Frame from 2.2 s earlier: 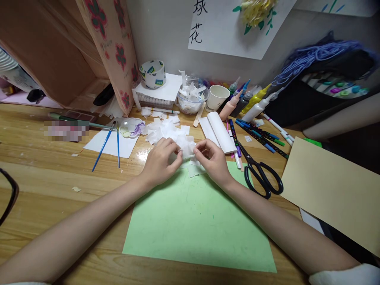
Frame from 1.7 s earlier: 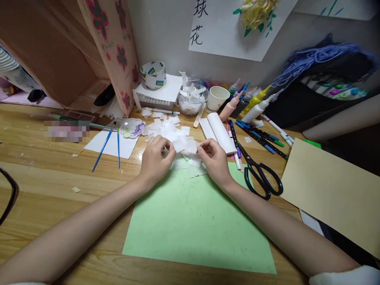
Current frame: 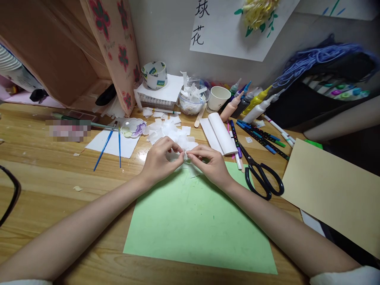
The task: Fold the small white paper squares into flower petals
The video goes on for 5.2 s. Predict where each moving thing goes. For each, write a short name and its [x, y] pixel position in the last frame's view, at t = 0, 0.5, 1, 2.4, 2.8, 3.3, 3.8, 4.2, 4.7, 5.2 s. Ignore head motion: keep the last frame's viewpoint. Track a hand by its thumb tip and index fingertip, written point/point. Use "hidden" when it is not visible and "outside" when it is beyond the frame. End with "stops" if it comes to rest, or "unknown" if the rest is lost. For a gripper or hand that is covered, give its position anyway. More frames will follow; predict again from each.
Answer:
small white paper square: [185, 156] [186, 156] [186, 156] [186, 155] [187, 156] [187, 160] [188, 152] [187, 148] [187, 154] [188, 149]
left hand: [183, 153]/[181, 154] [183, 153]/[182, 155] [183, 153]/[182, 155] [183, 154]/[181, 155] [183, 154]/[181, 155] [185, 160]/[181, 160] [181, 156]/[179, 160] [175, 149]/[171, 156] [184, 153]/[177, 159] [184, 152]/[178, 159]
right hand: [189, 156]/[182, 154] [188, 155]/[185, 155] [189, 157]/[186, 157] [189, 157]/[187, 158] [190, 156]/[187, 158] [190, 158]/[187, 159] [194, 154]/[194, 155] [197, 151]/[197, 152] [186, 161]/[191, 153] [194, 150]/[195, 153]

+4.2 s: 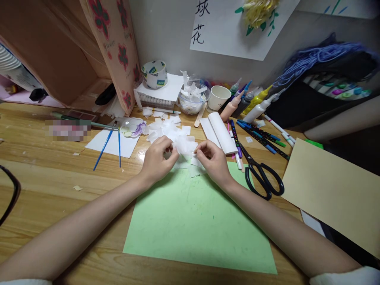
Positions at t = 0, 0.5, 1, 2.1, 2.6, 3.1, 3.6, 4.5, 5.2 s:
small white paper square: [186, 148] [187, 153] [188, 149] [187, 154] [186, 154] [185, 154] [185, 156] [188, 150] [187, 156]
left hand: [175, 149]/[171, 156] [184, 153]/[177, 159] [184, 152]/[178, 159] [185, 153]/[180, 160] [184, 153]/[181, 157] [181, 153]/[180, 153] [179, 151]/[178, 152] [181, 152]/[182, 148] [186, 153]/[182, 156]
right hand: [197, 151]/[197, 152] [186, 161]/[191, 153] [194, 150]/[195, 153] [190, 158]/[185, 151] [190, 158]/[181, 150] [189, 157]/[180, 153] [188, 157]/[183, 154] [189, 156]/[190, 159] [191, 155]/[191, 157]

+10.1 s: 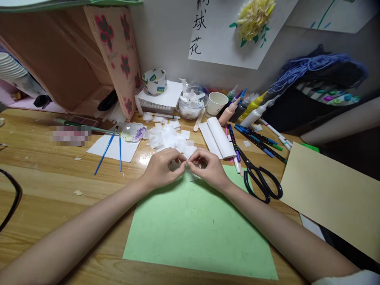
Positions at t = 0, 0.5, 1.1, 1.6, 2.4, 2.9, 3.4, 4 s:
small white paper square: [187, 162] [187, 162] [187, 160] [186, 154] [186, 158] [193, 152] hidden hidden
left hand: [185, 164]/[186, 164] [182, 161]/[182, 162] [182, 160]/[181, 162] [178, 158]/[176, 160] [183, 164]/[181, 166] [176, 159]/[174, 160] [171, 150]/[166, 142] [169, 148]/[165, 132]
right hand: [189, 163]/[190, 165] [189, 162]/[192, 163] [190, 162]/[192, 162] [191, 158]/[193, 157] [189, 161]/[191, 164] [196, 154]/[198, 159] [196, 153]/[196, 144] [197, 155]/[190, 156]

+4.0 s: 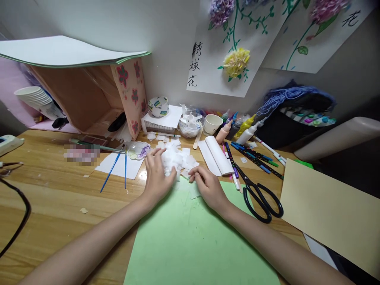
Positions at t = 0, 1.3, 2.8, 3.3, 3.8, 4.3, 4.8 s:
left hand: [172, 165]/[168, 151] [183, 172]/[182, 175] [190, 181]/[189, 179] [186, 177]/[184, 192] [186, 179]/[185, 191] [184, 179]/[179, 190] [179, 176]/[179, 185]
right hand: [198, 172]/[191, 173] [193, 175]/[193, 170] [197, 175]/[197, 174] [193, 180]/[192, 181] [191, 184]/[189, 186] [189, 184]/[189, 180] [199, 169]/[201, 171]

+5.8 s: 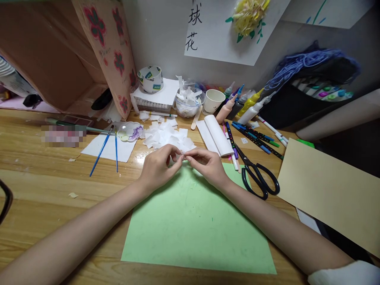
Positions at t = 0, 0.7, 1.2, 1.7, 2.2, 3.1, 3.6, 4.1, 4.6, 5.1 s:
small white paper square: [184, 157] [183, 159] [184, 160] [184, 160] [184, 160] [185, 151] [187, 148] [187, 155] stops
left hand: [181, 158]/[179, 156] [180, 159]/[179, 159] [182, 160]/[180, 161] [182, 160]/[180, 160] [183, 161]/[182, 160] [176, 157]/[173, 160] [162, 143]/[160, 144] [183, 158]/[187, 155] stops
right hand: [187, 158]/[183, 156] [185, 160]/[181, 157] [185, 160]/[183, 158] [185, 160]/[183, 158] [185, 160]/[184, 159] [188, 156]/[192, 159] [191, 153]/[195, 157] [187, 157]/[188, 157] stops

